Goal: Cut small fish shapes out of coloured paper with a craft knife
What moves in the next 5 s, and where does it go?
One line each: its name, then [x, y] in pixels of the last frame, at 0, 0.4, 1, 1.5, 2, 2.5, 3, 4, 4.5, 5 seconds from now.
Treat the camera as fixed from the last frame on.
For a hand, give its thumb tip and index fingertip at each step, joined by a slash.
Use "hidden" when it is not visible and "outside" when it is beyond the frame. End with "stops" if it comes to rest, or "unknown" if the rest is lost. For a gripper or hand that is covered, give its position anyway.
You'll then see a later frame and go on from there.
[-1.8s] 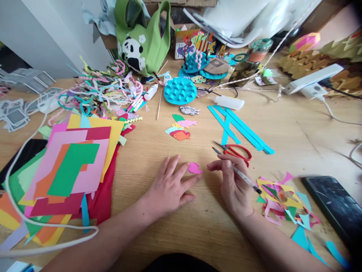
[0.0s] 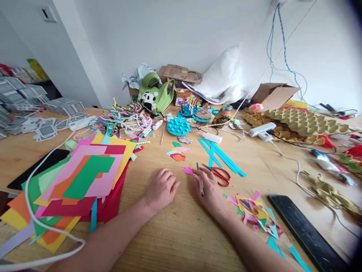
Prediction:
grey pen with dark tip: [200, 180] [180, 169] [181, 176] [192, 179] [188, 183] [206, 174] [201, 177] stops
orange paper fish: [178, 158] [177, 157] [174, 165] [176, 168] [178, 176] [186, 180] [182, 177] stops
left hand: [177, 181]/[177, 184] [172, 175]/[170, 185] [169, 172]/[169, 182] [175, 179]/[176, 173] [182, 188]/[180, 185] [183, 193]/[185, 185] [186, 194]/[186, 189] [184, 194]/[186, 184] stops
right hand: [196, 179]/[189, 171] [178, 171]/[174, 167] [176, 177]/[173, 172] [188, 178]/[184, 173] [184, 183]/[179, 179] [198, 170]/[193, 169] [195, 174]/[189, 168] [193, 172]/[197, 178] stops

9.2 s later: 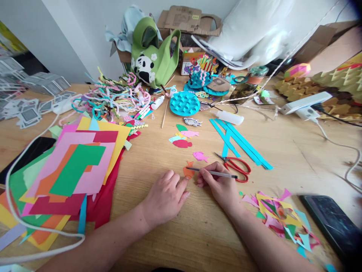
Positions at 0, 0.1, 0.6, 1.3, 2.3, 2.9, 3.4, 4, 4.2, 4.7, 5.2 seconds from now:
grey pen with dark tip: [212, 172] [211, 172] [211, 173] [212, 173] [212, 173] [211, 174] [211, 174] [214, 174] [223, 175] [221, 169] [218, 169]
right hand: [200, 168]/[205, 173] [200, 168]/[204, 173] [200, 169]/[204, 173] [200, 168]/[204, 173] [200, 170]/[204, 174] [199, 170]/[204, 175] [199, 171]/[205, 175] [201, 169]/[205, 175] [207, 170]/[209, 171] [207, 164]/[211, 169] [205, 164]/[209, 170]

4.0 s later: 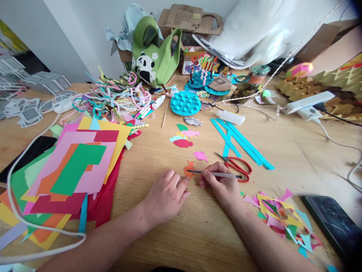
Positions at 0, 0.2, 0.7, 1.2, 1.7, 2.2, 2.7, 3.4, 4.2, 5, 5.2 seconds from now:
grey pen with dark tip: [214, 174] [223, 175] [222, 169] [219, 169] [217, 169] stops
right hand: [202, 169]/[206, 175] [208, 170]/[210, 171] [207, 164]/[212, 169] [205, 164]/[210, 170] [204, 165]/[208, 171] stops

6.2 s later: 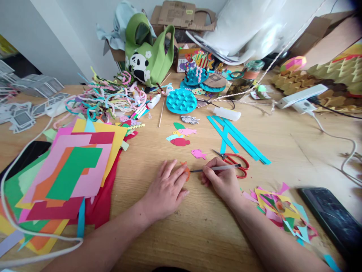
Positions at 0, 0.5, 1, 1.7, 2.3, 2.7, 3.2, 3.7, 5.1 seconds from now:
grey pen with dark tip: [215, 168] [215, 169] [215, 170] [214, 169] [215, 170] [219, 169] [202, 178] [221, 179] [210, 174]
right hand: [201, 166]/[206, 171] [201, 167]/[207, 171] [201, 168]/[207, 173] [202, 168]/[207, 172] [202, 170]/[207, 174] [204, 165]/[210, 171] [194, 173]/[185, 166] [213, 172]/[201, 161] [198, 169]/[203, 175]

